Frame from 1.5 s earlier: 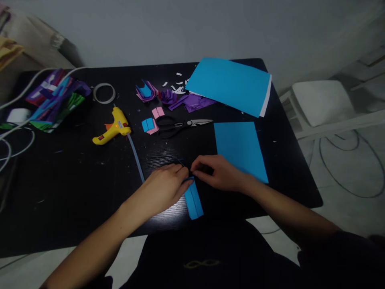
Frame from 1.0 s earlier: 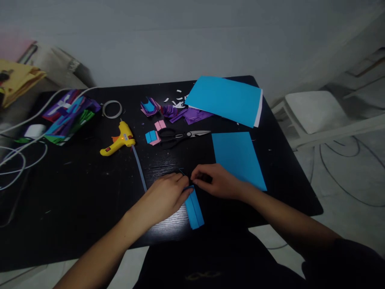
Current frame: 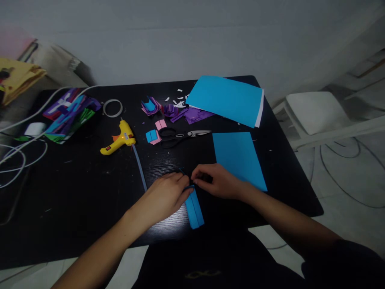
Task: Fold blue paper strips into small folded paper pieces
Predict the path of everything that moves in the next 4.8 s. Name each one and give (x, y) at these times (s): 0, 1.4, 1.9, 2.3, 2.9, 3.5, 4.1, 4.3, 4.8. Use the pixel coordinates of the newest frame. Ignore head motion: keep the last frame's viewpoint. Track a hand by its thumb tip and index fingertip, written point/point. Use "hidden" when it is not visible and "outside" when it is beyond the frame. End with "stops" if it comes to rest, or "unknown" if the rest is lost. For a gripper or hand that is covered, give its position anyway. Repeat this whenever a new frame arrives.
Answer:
left hand: (192, 188)/(188, 189) (193, 189)/(187, 193) (190, 189)/(185, 191) (188, 183)/(184, 186) (187, 179)/(182, 184) (186, 179)/(182, 181) (186, 179)/(178, 189) stops
right hand: (194, 181)/(192, 182) (194, 182)/(193, 182) (195, 182)/(193, 182) (193, 180)/(192, 181) (193, 180)/(191, 181) (193, 180)/(191, 181) (192, 179)/(191, 180) (192, 179)/(191, 180) (191, 190)/(190, 185)

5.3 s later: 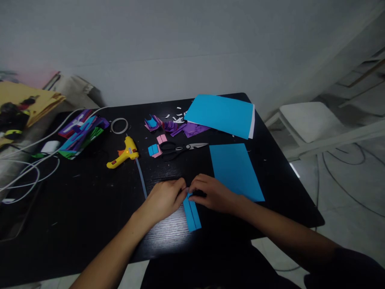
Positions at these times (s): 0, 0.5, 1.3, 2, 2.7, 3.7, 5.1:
folded blue paper strip: (192, 213) (194, 206) (193, 209) (195, 204) (192, 188) (192, 185) (187, 178)
left hand: (185, 189)/(184, 193) (186, 193)/(187, 188) (187, 194)/(185, 190) (188, 187)/(188, 192) (184, 173)/(182, 181) (188, 177)/(182, 187) (184, 174)/(178, 187)
right hand: (190, 200)/(189, 195) (190, 191)/(187, 186) (192, 191)/(191, 190) (192, 186)/(192, 187) (190, 188)/(190, 196) (189, 189)/(192, 193) (188, 196)/(190, 193)

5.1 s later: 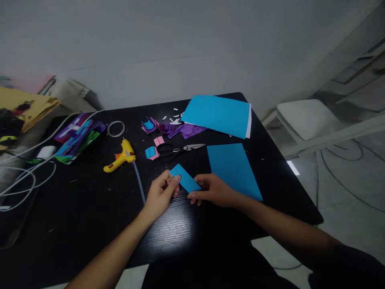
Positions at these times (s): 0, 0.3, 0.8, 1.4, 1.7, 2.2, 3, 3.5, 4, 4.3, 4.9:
left hand: (182, 176)/(176, 189) (187, 180)/(179, 190) (180, 173)/(174, 186) (193, 186)/(186, 192) (189, 183)/(182, 190) (180, 175)/(173, 183) (179, 174)/(173, 182) (190, 185)/(181, 191) (191, 189)/(185, 195) (191, 188)/(184, 194) (180, 176)/(174, 184)
right hand: (187, 198)/(189, 194) (187, 197)/(189, 191) (187, 199)/(189, 193) (188, 194)/(190, 185) (187, 195)/(190, 185) (187, 198)/(190, 186) (186, 199)/(189, 188) (187, 197)/(189, 184) stops

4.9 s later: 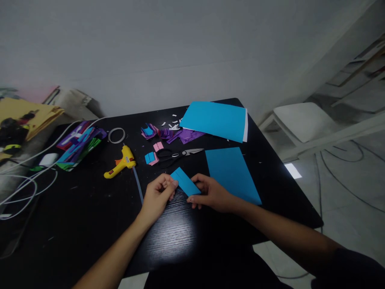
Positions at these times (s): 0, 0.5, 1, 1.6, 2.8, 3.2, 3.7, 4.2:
left hand: (179, 181)/(174, 189) (189, 190)/(182, 197) (189, 196)/(183, 202) (191, 194)/(187, 201) stops
right hand: (186, 202)/(189, 188) (186, 200)/(189, 191) (186, 195)/(190, 195) stops

